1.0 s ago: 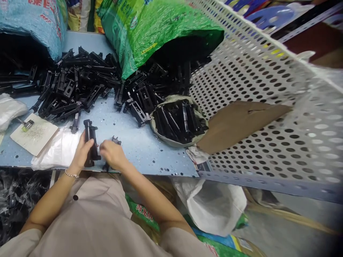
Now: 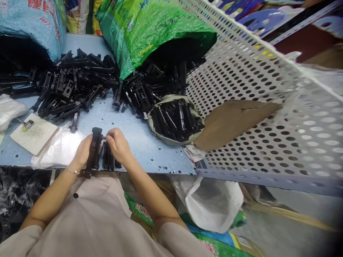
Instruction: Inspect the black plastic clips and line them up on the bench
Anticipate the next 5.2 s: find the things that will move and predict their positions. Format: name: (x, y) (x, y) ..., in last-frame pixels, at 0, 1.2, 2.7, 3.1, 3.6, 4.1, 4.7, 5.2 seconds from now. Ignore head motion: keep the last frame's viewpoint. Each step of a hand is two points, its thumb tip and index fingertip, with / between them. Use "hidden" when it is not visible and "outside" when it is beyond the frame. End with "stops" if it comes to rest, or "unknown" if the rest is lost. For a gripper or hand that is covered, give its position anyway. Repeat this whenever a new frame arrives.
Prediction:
pair of black plastic clips: (95, 150) (88, 153) (107, 145) stops
pair of black plastic clips: hidden hidden (87, 134) (87, 138) (91, 150) hidden hidden (94, 149)
pair of black plastic clips: hidden hidden hidden hidden hidden (107, 152) (94, 146) (91, 150)
left hand: (94, 135)/(101, 141) (94, 144)/(98, 139) (91, 129)/(84, 118) (91, 134)/(86, 124) (87, 145)/(85, 138) (103, 141)/(109, 134) (95, 137)/(90, 127) (92, 136)/(90, 130)
right hand: (106, 138)/(104, 140) (99, 145)/(103, 144) (98, 135)/(96, 127) (96, 137)/(98, 137) (123, 112)/(120, 113) (105, 150)/(100, 153) (100, 138)/(99, 130) (93, 167)/(94, 165)

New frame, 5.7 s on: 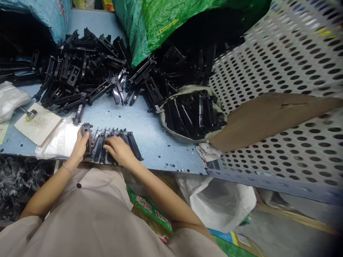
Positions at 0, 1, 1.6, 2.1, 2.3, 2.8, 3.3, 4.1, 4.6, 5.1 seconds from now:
pair of black plastic clips: (100, 145) (100, 145) (100, 145) (100, 145) (100, 145) (103, 142) (92, 136) (82, 146) (23, 182) hidden
pair of black plastic clips: (99, 139) (108, 131) (95, 142) (72, 150) (40, 168) hidden hidden hidden hidden hidden
right hand: (104, 144)/(104, 144) (109, 144)/(105, 136) (101, 150)/(95, 154) (76, 163)/(75, 160) (76, 170)/(72, 163) (104, 150)/(108, 144) (94, 144)/(91, 141) (88, 150)/(88, 153) (94, 153)/(92, 149) (116, 147)/(120, 145)

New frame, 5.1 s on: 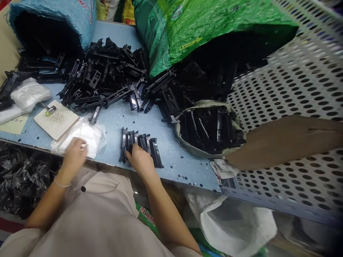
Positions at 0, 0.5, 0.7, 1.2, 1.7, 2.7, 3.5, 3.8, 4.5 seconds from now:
pair of black plastic clips: (143, 143) (143, 143) (143, 143) (143, 143) (143, 143) (143, 143) (131, 140) (102, 134) (105, 137)
pair of black plastic clips: (128, 143) (115, 134) (110, 130) (114, 134) (111, 150) (29, 170) hidden hidden hidden
left hand: (85, 145)/(84, 143) (96, 138)/(94, 139) (91, 137)/(87, 140) (86, 140)/(87, 140) (89, 146)/(98, 132) (24, 170)/(25, 167) (91, 135)/(90, 137) (87, 136)/(82, 135) (89, 137)/(84, 134)
right hand: (129, 152)/(133, 150) (112, 143)/(107, 139) (110, 137)/(107, 137) (111, 139)/(110, 139) (110, 157)/(109, 159) (125, 148)/(122, 142) (125, 148)/(122, 143) (100, 141)/(99, 141) (101, 144)/(101, 144)

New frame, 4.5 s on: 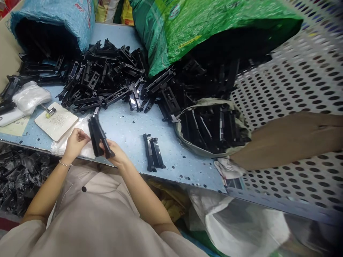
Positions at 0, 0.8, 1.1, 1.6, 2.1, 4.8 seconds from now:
pair of black plastic clips: (100, 137) (94, 152) (97, 146) (86, 156) (37, 164) hidden
left hand: (89, 138)/(83, 135) (84, 155)/(96, 139) (72, 154)/(81, 145) (91, 176)/(100, 159) (41, 165)/(38, 164) (114, 138)/(112, 130)
right hand: (100, 145)/(100, 145) (94, 154)/(94, 156) (99, 151)/(95, 153) (88, 162)/(87, 160) (156, 156)/(159, 154) (125, 143)/(118, 146)

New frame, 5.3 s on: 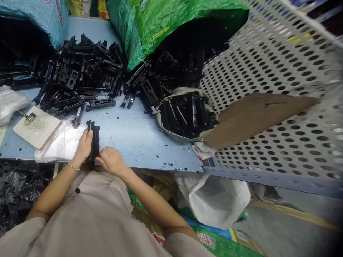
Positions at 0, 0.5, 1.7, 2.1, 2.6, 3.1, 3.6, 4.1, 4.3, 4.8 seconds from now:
pair of black plastic clips: (93, 141) (124, 151) stops
pair of black plastic clips: (101, 104) (101, 106) (111, 147) (117, 149) stops
pair of black plastic clips: hidden hidden (134, 98) (111, 136) (104, 137) (92, 134) (108, 151) stops
pair of black plastic clips: hidden hidden hidden hidden hidden hidden (92, 118) (101, 142) (90, 137) (99, 147)
left hand: (90, 129)/(93, 131) (103, 130)/(100, 124) (107, 139)/(106, 131) (111, 129)/(107, 118) (105, 129)/(104, 121) (94, 127)/(94, 123) (84, 125)/(90, 125) (105, 132)/(104, 133) (95, 126)/(94, 130) (97, 137)/(93, 130)
right hand: (98, 158)/(100, 160) (102, 115)/(104, 107) (133, 98)/(131, 101) (118, 130)/(115, 131) (106, 126)/(107, 130) (96, 132)/(99, 137) (96, 120)/(92, 119) (104, 122)/(106, 126) (98, 140)/(101, 142) (86, 112)/(85, 106)

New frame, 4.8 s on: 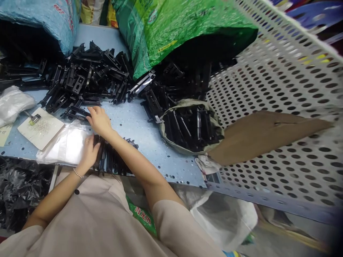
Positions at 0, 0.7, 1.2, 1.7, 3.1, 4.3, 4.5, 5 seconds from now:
pair of black plastic clips: (100, 152) (106, 147) (106, 147) (106, 147) (106, 147) (103, 153) (99, 143) (79, 141)
pair of black plastic clips: (79, 113) (98, 147) (100, 149) hidden (86, 134) hidden hidden hidden
left hand: (98, 142)/(95, 134) (101, 140)/(102, 144) (100, 138)/(103, 144) unknown
right hand: (89, 115)/(89, 110) (101, 125)/(101, 127) (102, 161)/(101, 162) (109, 153)/(109, 148) (87, 142)/(86, 145) (108, 139)/(99, 139) (112, 137)/(105, 132) (84, 150)/(81, 149)

